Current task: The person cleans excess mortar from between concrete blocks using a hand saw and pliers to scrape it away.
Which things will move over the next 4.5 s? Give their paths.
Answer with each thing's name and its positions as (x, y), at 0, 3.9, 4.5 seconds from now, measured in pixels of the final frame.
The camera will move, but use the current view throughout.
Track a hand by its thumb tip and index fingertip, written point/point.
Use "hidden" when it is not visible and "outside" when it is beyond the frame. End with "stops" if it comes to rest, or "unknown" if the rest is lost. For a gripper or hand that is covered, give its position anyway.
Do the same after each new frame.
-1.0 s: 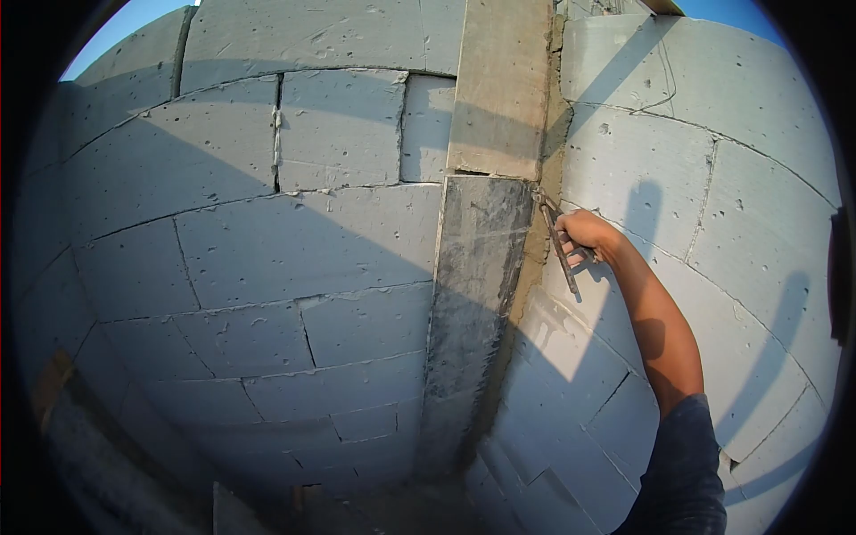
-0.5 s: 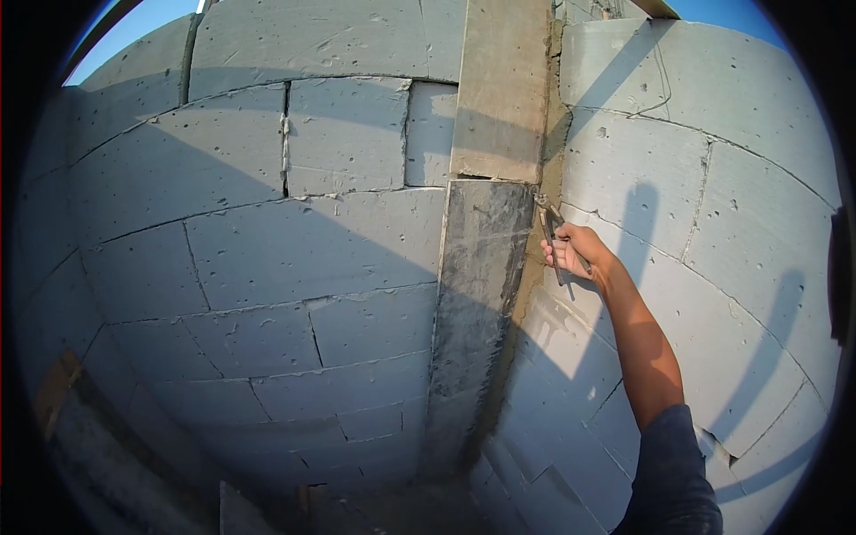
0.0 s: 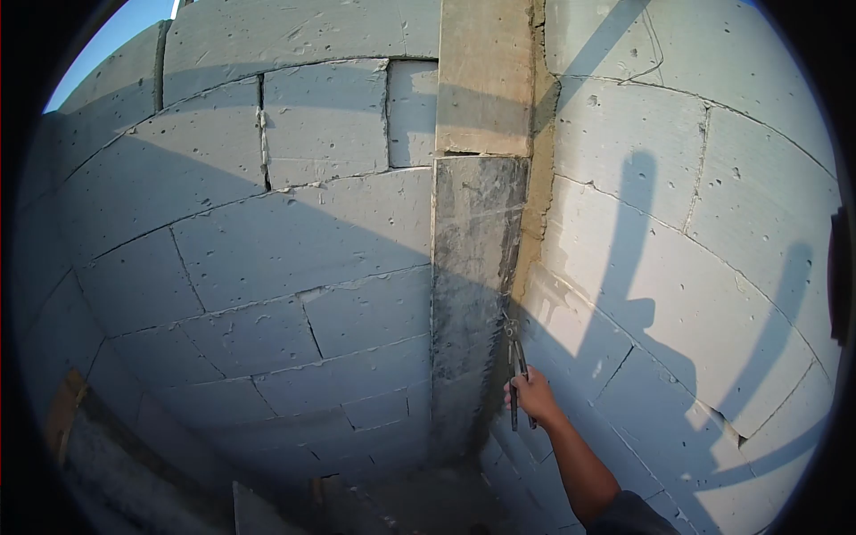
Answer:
long-handled metal pliers: (518, 364) hidden (504, 341)

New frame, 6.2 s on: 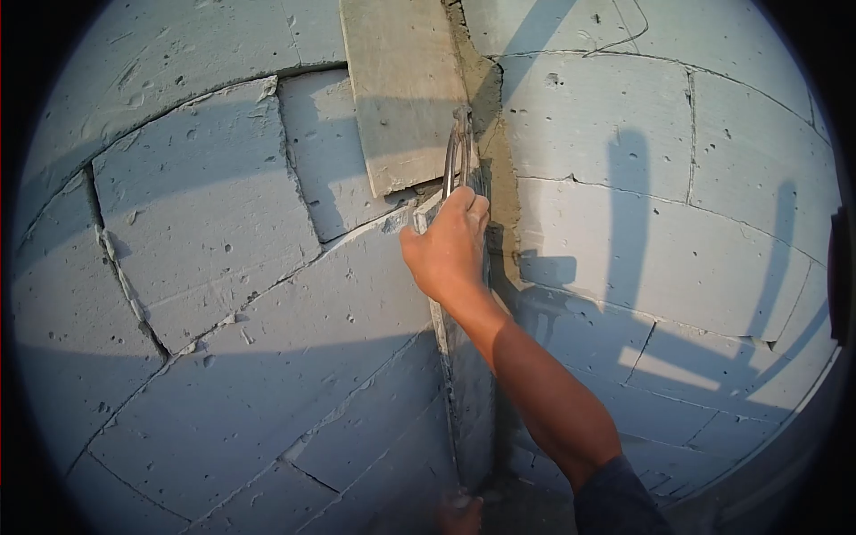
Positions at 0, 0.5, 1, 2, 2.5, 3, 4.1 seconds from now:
long-handled metal pliers: (457, 167) (442, 190) (429, 188) (439, 204) (418, 251) (534, 258) (558, 421)
long narrow hand saw blade with pale handle: (459, 484) (448, 445) (404, 465) (425, 460) (401, 469) (394, 530) (586, 330)
left hand: (481, 495)/(468, 491) (453, 499)/(440, 492) (391, 509)/(389, 497) (433, 490)/(428, 494) (398, 501)/(391, 499) outside (513, 358)/(487, 336)
right hand: (416, 228)/(455, 207) (407, 223)/(448, 213) (398, 222)/(439, 214) (407, 228)/(455, 203) (390, 219)/(437, 182) (502, 263)/(516, 278) (536, 427)/(558, 410)

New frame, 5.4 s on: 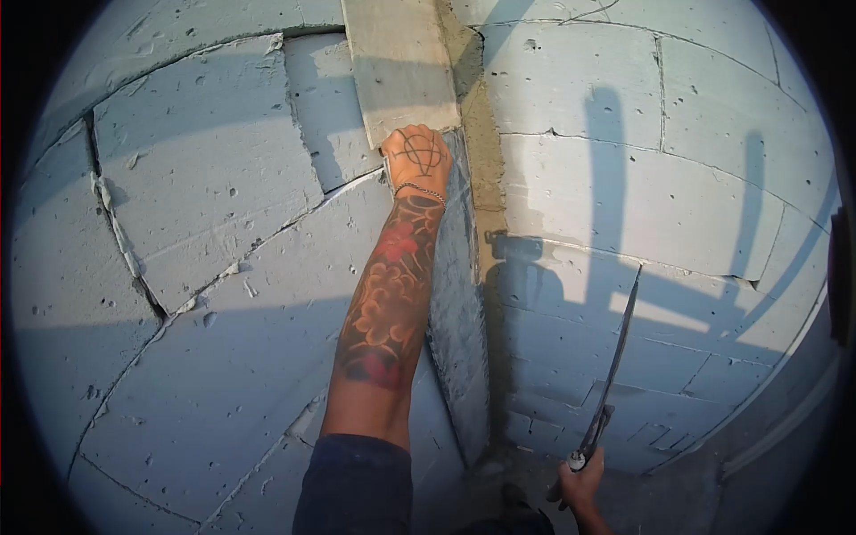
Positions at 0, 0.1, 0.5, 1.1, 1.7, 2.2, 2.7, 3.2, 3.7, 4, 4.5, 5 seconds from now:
long-handled metal pliers: (588, 448) (586, 459) (581, 485) (563, 480) (453, 504) (462, 496) (482, 485) (441, 475) (423, 467) (439, 469) (439, 460) (427, 469)
long narrow hand saw blade with pale handle: (611, 377) (610, 391) (619, 416) (580, 419) (454, 469) (427, 486) (430, 455) (443, 448) (417, 462) (425, 464) (422, 466) (431, 445)
left hand: (433, 142)/(423, 148) (431, 148)/(422, 154) (429, 146)/(424, 159) (473, 191)/(457, 169) (458, 530)/(445, 518) outside/(397, 533) (421, 487)/(414, 491) (435, 487)/(447, 501) (409, 480)/(413, 495) (419, 471)/(422, 485) (409, 485)/(412, 490) (409, 473)/(418, 483)
right hand: (565, 467)/(583, 460) (564, 481)/(581, 474) (565, 493)/(581, 486) (548, 494)/(563, 488) (433, 518)/(452, 498) (439, 508)/(456, 506) (464, 488)/(473, 493) (432, 477)/(432, 491) (411, 472)/(412, 478) (428, 464)/(426, 474) (427, 448)/(427, 454) (418, 450)/(419, 457)

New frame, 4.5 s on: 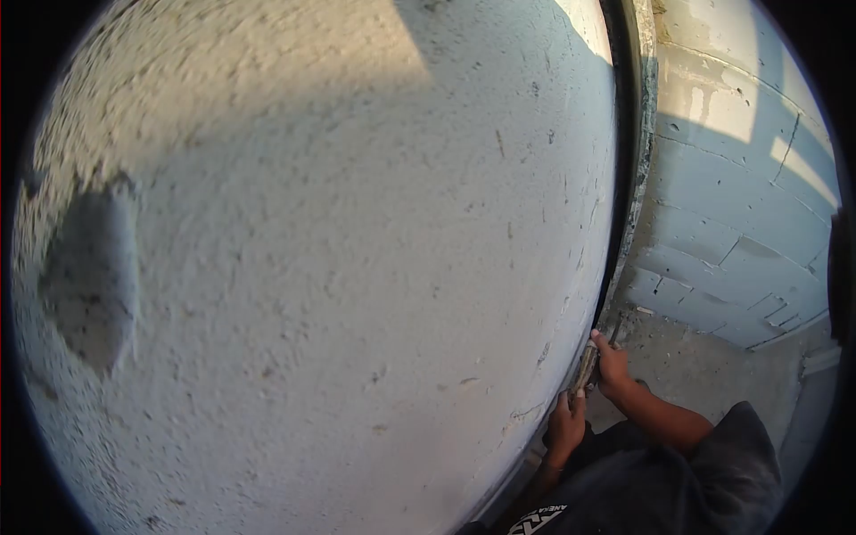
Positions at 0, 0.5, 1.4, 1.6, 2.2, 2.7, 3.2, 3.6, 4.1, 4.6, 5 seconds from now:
long-handled metal pliers: (609, 348) (596, 362) (619, 350) (637, 351) (620, 347) (609, 362) (598, 374) (591, 382) (589, 391) (581, 386) (596, 344)
long narrow hand saw blade with pale handle: (588, 358) (597, 328) (625, 319) (636, 321) (619, 320) (613, 325) (609, 330) (590, 358) (586, 383) (582, 370) (596, 333)
left hand: (579, 389)/(576, 392) (579, 373)/(585, 383) (611, 366)/(609, 385) (629, 368)/(627, 385) (607, 374)/(599, 375) unknown
right hand: (594, 334)/(590, 340) (586, 339)/(581, 348) (603, 351)/(601, 362) (619, 355)/(616, 364) (607, 354)/(605, 362) unknown

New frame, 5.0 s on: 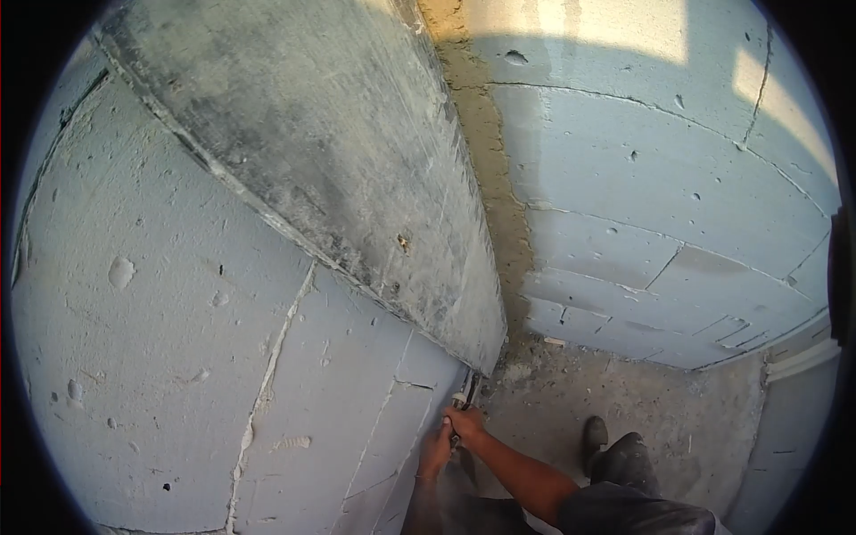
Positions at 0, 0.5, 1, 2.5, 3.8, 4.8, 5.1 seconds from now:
long-handled metal pliers: (468, 403) (481, 405) (473, 404) (534, 355) (527, 352) (529, 345) (530, 343)
long narrow hand saw blade with pale handle: (463, 391) (470, 394) (463, 398) (470, 410) stops
left hand: (444, 417)/(452, 440) (462, 425)/(472, 439) (450, 431)/(453, 444) (468, 434)/(460, 437) (451, 393)/(442, 395) (526, 367)/(515, 365) (517, 349)/(517, 354)
right hand: (445, 410)/(448, 412) (457, 418)/(461, 423) (450, 417)/(455, 421) (535, 363)/(537, 359) (528, 357)/(529, 355) (531, 350)/(536, 353) (530, 350)/(537, 352)

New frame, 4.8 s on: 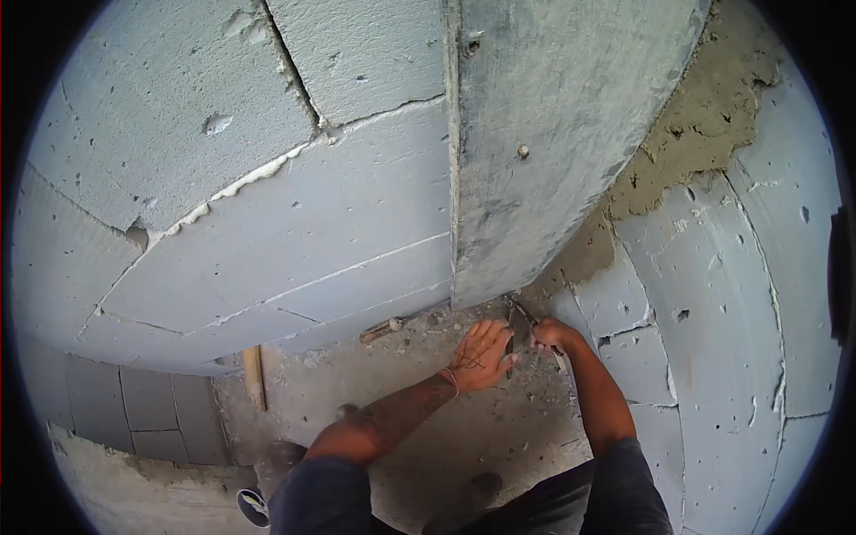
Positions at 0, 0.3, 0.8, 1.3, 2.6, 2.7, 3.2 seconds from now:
long-handled metal pliers: (535, 328) (539, 326) (524, 331) (505, 330) (492, 331) (496, 330) (517, 330)
left hand: (512, 344)/(502, 326) (517, 316)/(509, 323) (523, 303)/(535, 320) (362, 245)/(312, 248) (351, 63)/(264, 37) (377, 80)/(282, 51) (508, 336)/(500, 327)
right hand: (532, 334)/(531, 345) (532, 333)/(535, 344) (523, 329)/(527, 335) (505, 338)/(497, 341) (488, 348)/(482, 342) (494, 349)/(487, 344) (526, 332)/(520, 337)

